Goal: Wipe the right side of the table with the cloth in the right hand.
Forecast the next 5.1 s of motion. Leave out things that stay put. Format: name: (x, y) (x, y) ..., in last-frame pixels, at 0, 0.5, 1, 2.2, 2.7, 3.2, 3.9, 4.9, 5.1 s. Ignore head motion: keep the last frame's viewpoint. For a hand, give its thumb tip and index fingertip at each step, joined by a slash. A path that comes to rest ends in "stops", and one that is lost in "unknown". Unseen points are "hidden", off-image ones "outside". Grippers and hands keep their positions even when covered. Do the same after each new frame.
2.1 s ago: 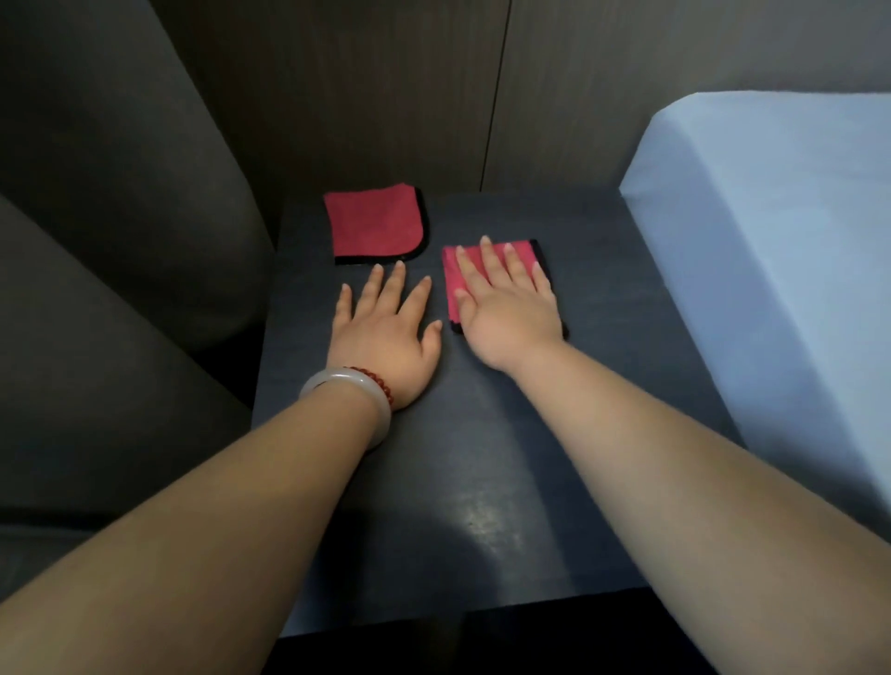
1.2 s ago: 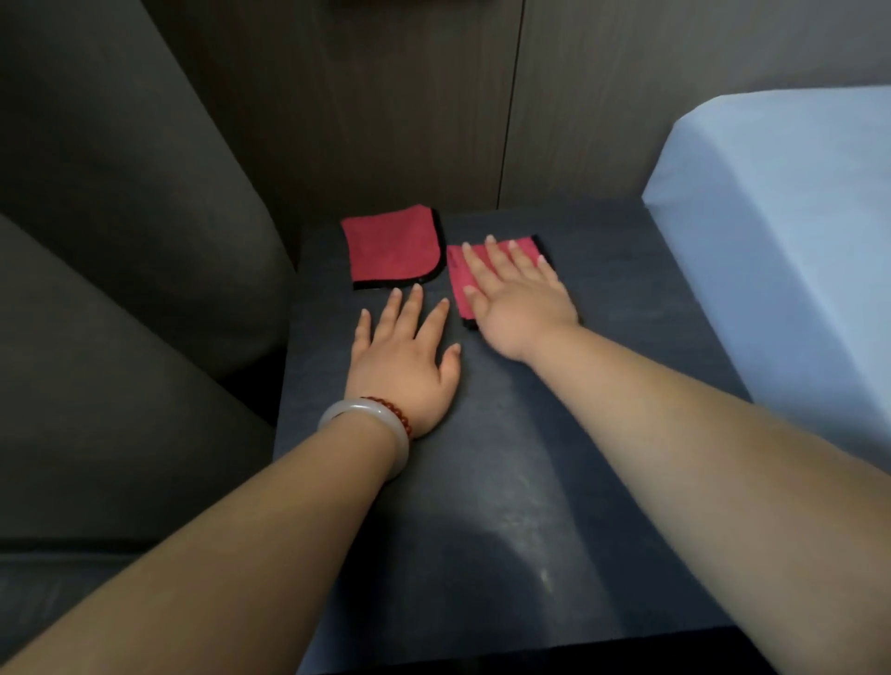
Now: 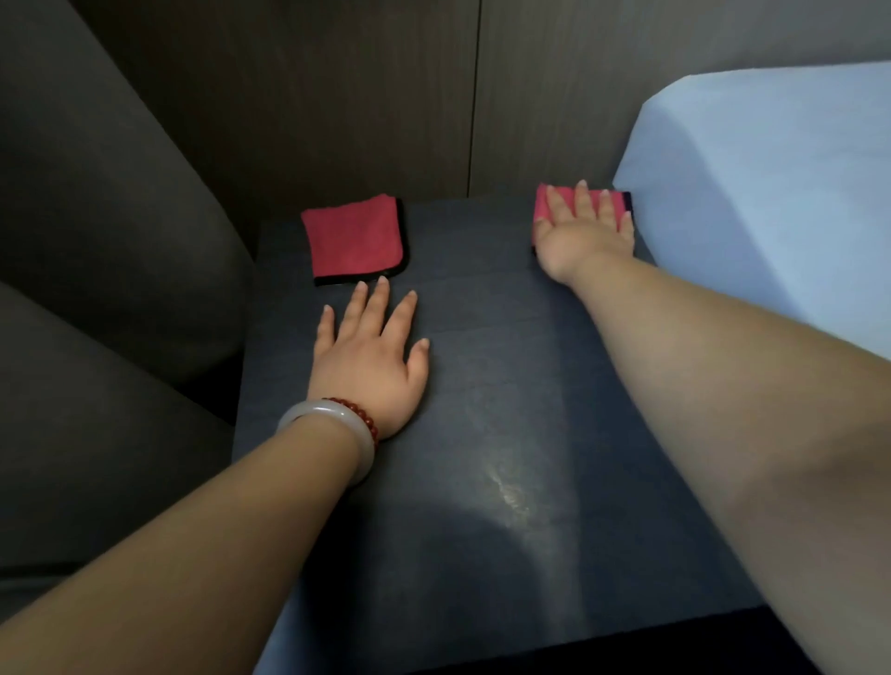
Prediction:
red cloth with black trim and loop: (583, 218) (574, 211) (599, 233) (556, 364) (516, 423) (519, 435) (694, 459) (707, 506) (668, 529)
left hand: (421, 334)/(409, 283) (421, 332)/(409, 282) (421, 333)/(408, 285) (420, 396)/(409, 336) (420, 394)/(411, 332) (420, 393)/(411, 335) (443, 445)/(430, 381) (416, 434)/(414, 383) (371, 444)/(365, 386)
right hand: (544, 218)/(557, 191) (529, 204)/(540, 178) (559, 230)/(571, 200) (510, 364)/(516, 313) (471, 437)/(468, 375) (469, 448)/(466, 384) (644, 458)/(647, 396) (650, 500)/(661, 433) (601, 520)/(622, 449)

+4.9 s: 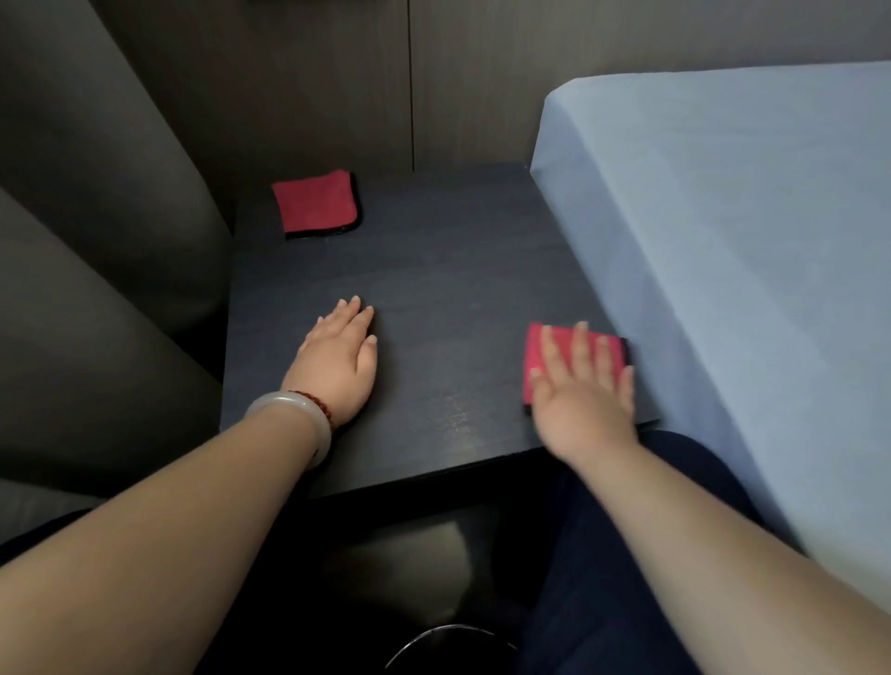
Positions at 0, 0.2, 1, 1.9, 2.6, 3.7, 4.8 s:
red cloth with black trim and loop: (576, 370) (547, 381) (479, 338) (419, 312) (416, 246) (407, 193) (447, 291)
left hand: (369, 333)/(367, 301) (335, 343)/(329, 305) (332, 343)/(332, 301) (338, 293)/(327, 255) (329, 251)/(316, 218) (329, 252)/(318, 219) (297, 285)/(295, 252)
right hand: (538, 369)/(548, 326) (501, 378)/(518, 335) (440, 339)/(445, 298) (381, 313)/(385, 275) (381, 247)/(388, 216) (372, 195)/(380, 172) (415, 297)/(411, 261)

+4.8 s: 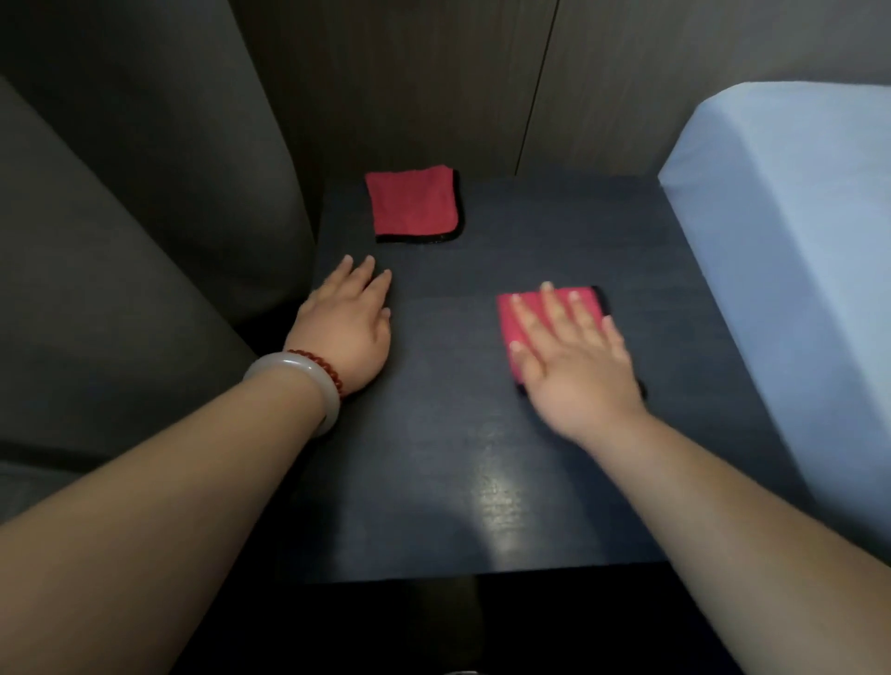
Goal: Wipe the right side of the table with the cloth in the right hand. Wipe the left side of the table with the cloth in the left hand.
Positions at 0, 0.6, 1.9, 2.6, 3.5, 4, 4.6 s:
red cloth with black trim and loop: (560, 338) (571, 440) (473, 473) (640, 397) (453, 419) (377, 383) (346, 286)
left hand: (383, 303)/(384, 262) (379, 333)/(383, 286) (364, 335)/(350, 289) (364, 442)/(344, 383) (496, 434)/(478, 364) (417, 397)/(403, 335) (383, 293)/(357, 250)
right hand: (520, 339)/(519, 292) (523, 438)/(536, 379) (425, 493)/(420, 421) (596, 402)/(606, 350) (564, 370)/(568, 324) stops

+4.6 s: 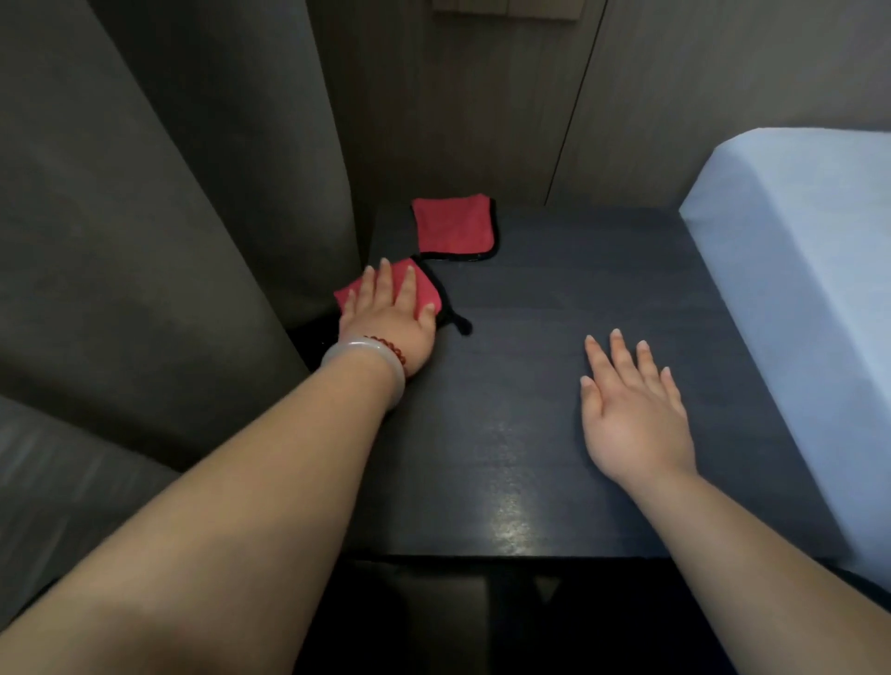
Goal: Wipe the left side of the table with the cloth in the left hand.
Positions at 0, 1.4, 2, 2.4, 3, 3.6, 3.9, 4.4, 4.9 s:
red cloth with black trim and loop: (393, 296) (416, 295) (417, 291) (425, 241) (465, 230) (462, 243) (426, 228) (441, 232) (424, 224)
red cloth with black trim: (455, 227) (522, 219) (571, 230) stops
left hand: (426, 303)/(403, 265) (451, 295)/(434, 252) (453, 295)/(438, 255) (458, 246)/(444, 213) (496, 235)/(486, 202) (490, 254)/(489, 218) (458, 236)/(450, 204) (472, 244)/(470, 212) (459, 229)/(443, 200)
right hand: (594, 377)/(595, 336) (498, 223)/(500, 185) (502, 268)/(524, 234) (505, 273)/(533, 238) (496, 280)/(542, 234) (493, 278)/(558, 229) stops

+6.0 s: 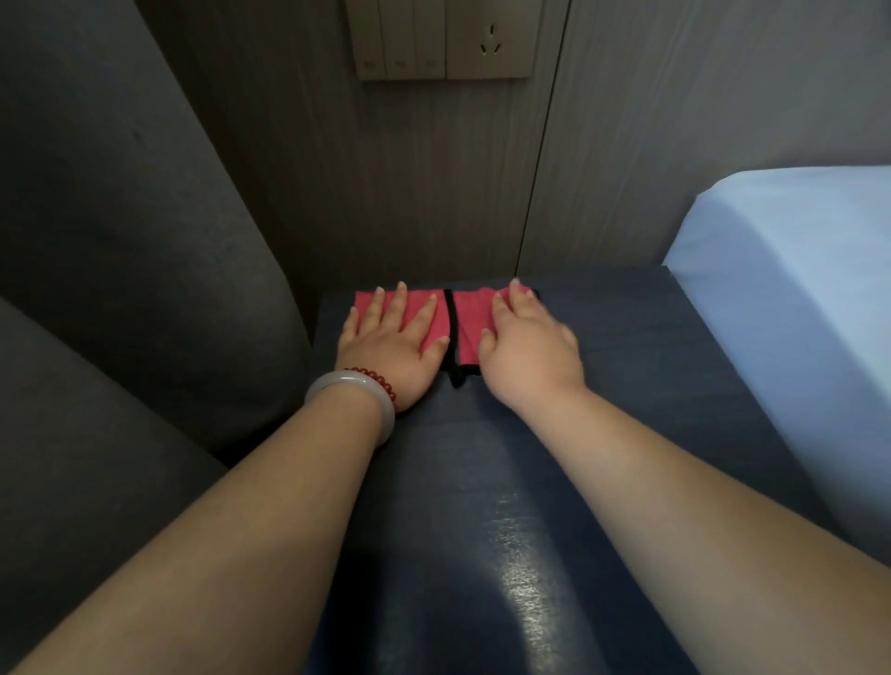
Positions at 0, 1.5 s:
left hand: (445, 333)/(431, 292) (463, 340)/(442, 294)
right hand: (488, 322)/(500, 281) (483, 329)/(484, 290)

